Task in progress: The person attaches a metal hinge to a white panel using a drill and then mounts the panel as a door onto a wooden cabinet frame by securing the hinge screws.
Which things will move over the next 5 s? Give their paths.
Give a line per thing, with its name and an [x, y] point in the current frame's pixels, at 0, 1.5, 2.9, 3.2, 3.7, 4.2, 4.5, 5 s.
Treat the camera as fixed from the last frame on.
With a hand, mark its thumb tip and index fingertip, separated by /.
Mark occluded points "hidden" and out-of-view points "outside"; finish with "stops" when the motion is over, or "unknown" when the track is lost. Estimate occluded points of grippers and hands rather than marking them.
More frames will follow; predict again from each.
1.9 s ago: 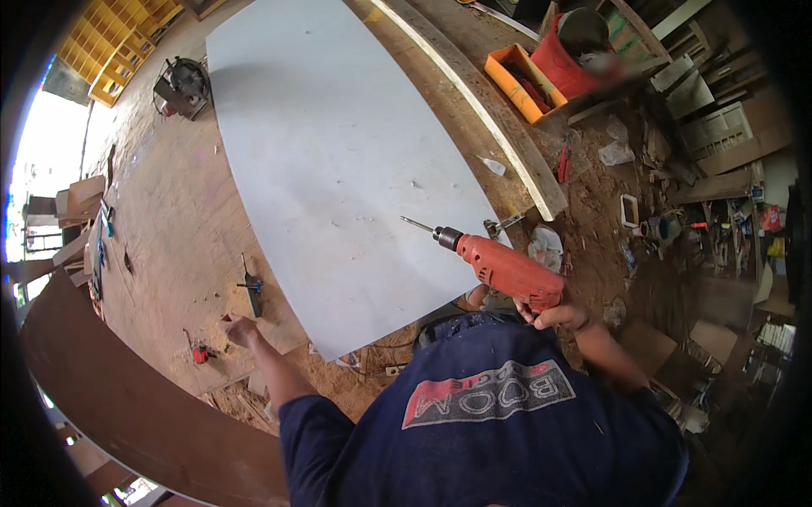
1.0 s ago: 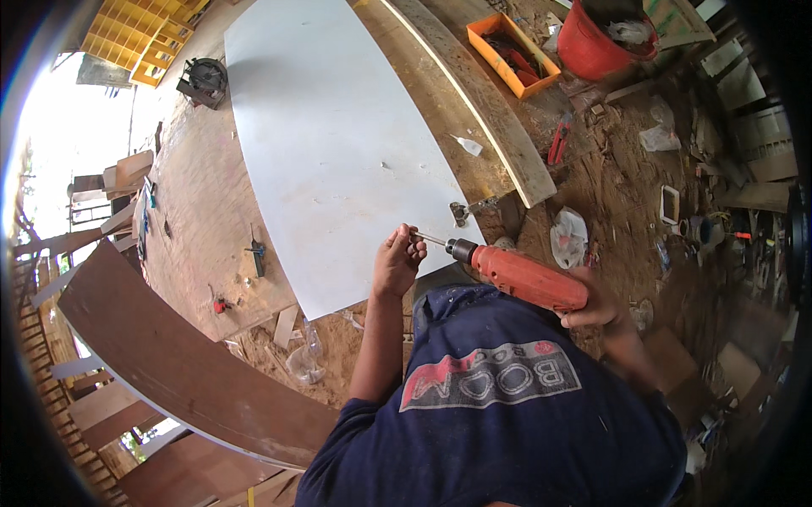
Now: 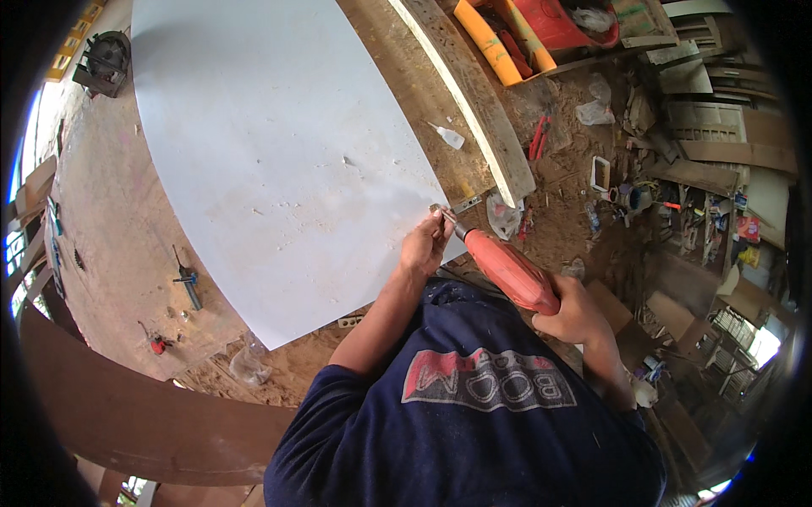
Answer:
red electric drill: [507, 269] [500, 243] [496, 241] [493, 241] [524, 236] [567, 245] [547, 255] [363, 336]
left hand: [435, 212]/[445, 210] [540, 282]/[545, 246] [536, 275]/[538, 241] [532, 274]/[533, 240] [462, 223]/[444, 192] [431, 210]/[390, 172] [452, 221]/[421, 189] [352, 313]/[333, 291]
right hand: [537, 317]/[525, 281] [528, 287]/[530, 265] [520, 287]/[523, 250] [519, 286]/[521, 244] [551, 276]/[542, 232] [575, 286]/[568, 256] [548, 293]/[542, 263] [456, 347]/[426, 304]

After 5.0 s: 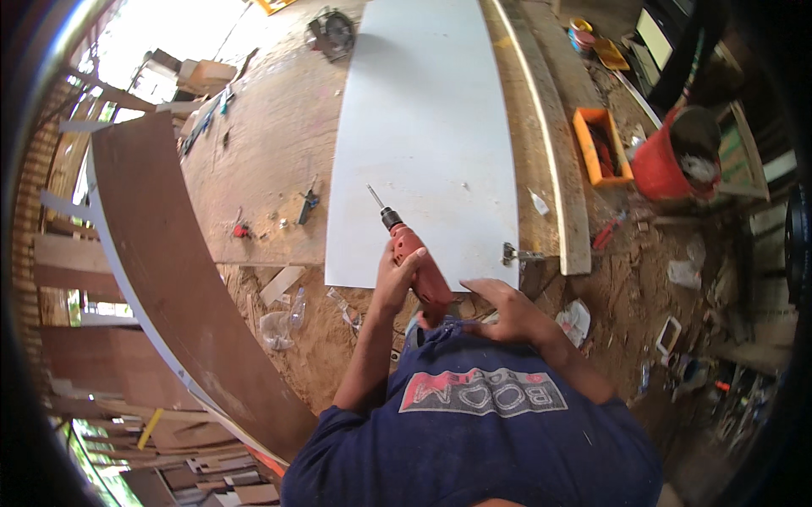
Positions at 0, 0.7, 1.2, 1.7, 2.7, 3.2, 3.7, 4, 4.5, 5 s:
red electric drill: [416, 264] [317, 228] [319, 225] [313, 233] [308, 237] stops
white door panel with metal hinges: [425, 133] [425, 133] [425, 133] [425, 133] [388, 127] [397, 134] [415, 128] [413, 121] [404, 110] [339, 118]
left hand: [419, 250]/[415, 240] [332, 240]/[322, 216] [333, 239]/[321, 213] [334, 244]/[316, 218] [351, 273]/[340, 264] [347, 267]/[336, 261] [362, 275]/[347, 265] [363, 276]/[350, 268] [395, 277]/[397, 271] [404, 276]/[413, 281]
right hand: [469, 327]/[468, 277] [444, 262]/[453, 251] [478, 196]/[483, 188] [374, 227]/[375, 229] [527, 287]/[544, 295] [527, 272]/[527, 281] [539, 267]/[537, 278] [543, 266]/[542, 281] [550, 243]/[557, 257] [345, 262]/[369, 232]

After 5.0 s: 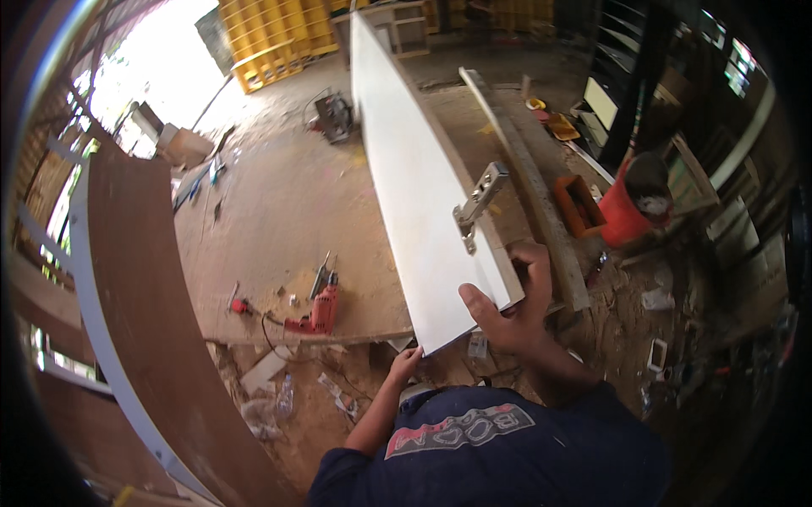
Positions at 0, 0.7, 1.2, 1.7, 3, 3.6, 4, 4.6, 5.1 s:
white door panel with metal hinges: [412, 180] [412, 186] [436, 228] [486, 338] [456, 262] [456, 240] [463, 210] [256, 333] [148, 470]
left hand: [420, 346]/[426, 350] [429, 341]/[440, 343] [447, 383]/[456, 385] [490, 463]/[492, 463] [422, 258]/[430, 265] [409, 283]/[432, 277] [309, 343]/[331, 318] outside/[152, 506] unknown
right hand: [464, 291]/[497, 257] [403, 319]/[405, 266] [444, 446]/[460, 416] outside outside outside/[597, 495] [620, 447]/[614, 428] [554, 385]/[537, 370] [473, 406]/[449, 395]

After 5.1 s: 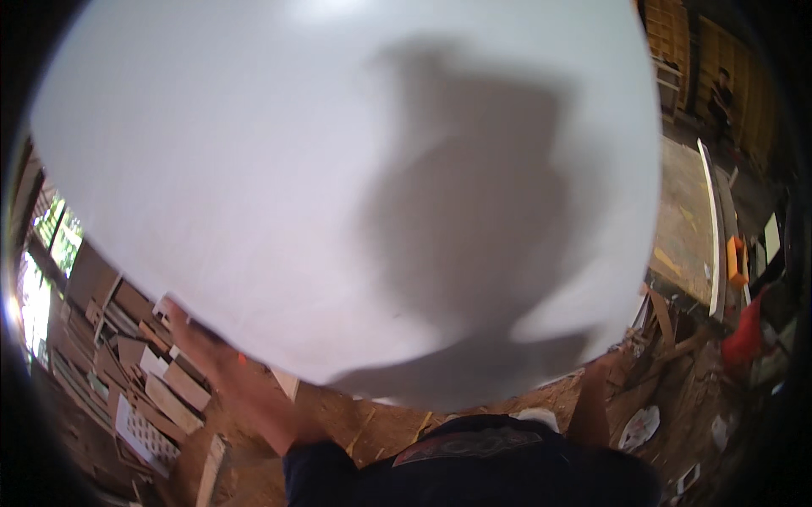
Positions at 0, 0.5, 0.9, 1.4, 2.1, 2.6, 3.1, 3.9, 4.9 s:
white door panel with metal hinges: [362, 171] [269, 200] [242, 193] [245, 198] [206, 166] [199, 161] [226, 126] [267, 104] [241, 148]
left hand: [165, 299]/[181, 285] [67, 373]/[79, 371] [47, 361]/[58, 363] [119, 484]/[110, 474] unknown
right hand: [622, 345]/[607, 330] [551, 279]/[553, 273] [404, 213]/[397, 201] [434, 231]/[413, 229] [335, 216]/[325, 225] [311, 188]/[302, 197] [316, 140]/[305, 155] [338, 116]/[332, 128] [321, 117]/[327, 137]

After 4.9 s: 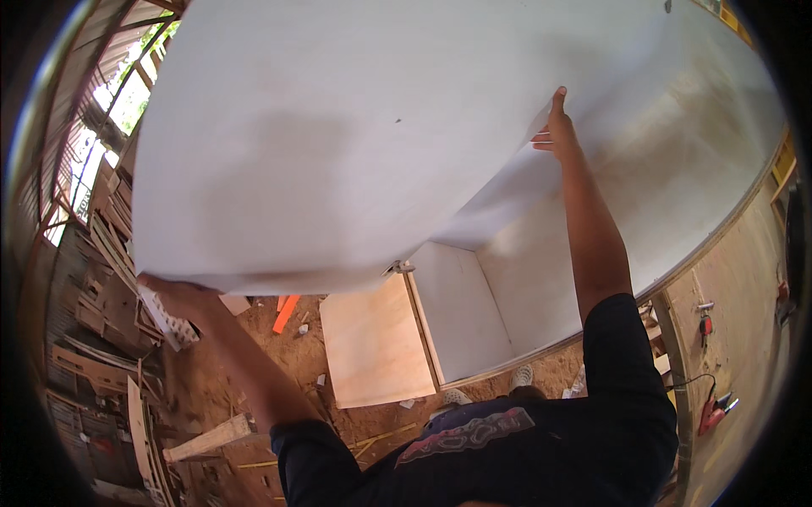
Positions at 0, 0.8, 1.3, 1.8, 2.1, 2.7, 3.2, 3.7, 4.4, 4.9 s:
white door panel with metal hinges: [362, 108] [375, 107] [386, 109] [384, 113] [388, 113] [372, 119] [369, 121] [380, 111] [412, 73] [406, 72]
left hand: [142, 280]/[169, 268] [208, 232]/[227, 221] [231, 216]/[248, 208] [230, 202]/[244, 196] [232, 202]/[243, 194] [231, 198]/[239, 185] [234, 194]/[241, 175] [235, 194]/[242, 184] [237, 213]/[253, 199] [239, 228]/[252, 216]
right hand: [560, 87]/[545, 116] [537, 86]/[556, 105] [529, 94]/[558, 107] [520, 99]/[558, 110] [511, 123]/[541, 124] [415, 230]/[429, 228] [415, 228]/[430, 232] [438, 210]/[465, 210] outside outside

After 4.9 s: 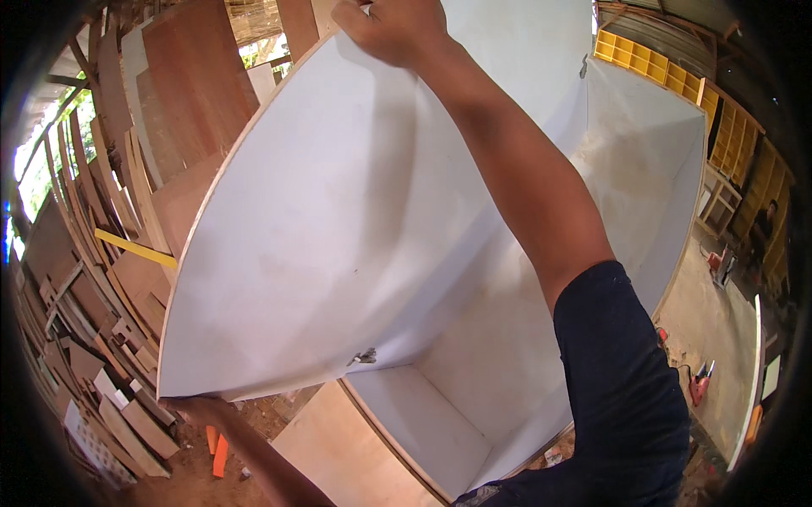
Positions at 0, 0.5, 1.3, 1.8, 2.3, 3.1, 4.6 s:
white door panel with metal hinges: [362, 196] [366, 191] [287, 267] [288, 300] [289, 307] stops
left hand: [160, 401]/[169, 378] [159, 391]/[171, 371] [153, 392]/[150, 363] [134, 379]/[133, 345] [143, 389]/[140, 356] [137, 384]/[136, 357] [138, 378]/[134, 353]
right hand: [341, 9]/[367, 16] outside/[374, 6] [379, 361]/[397, 348] [356, 363]/[371, 363] [355, 362]/[367, 361] [357, 360]/[374, 360] [359, 357]/[374, 358]

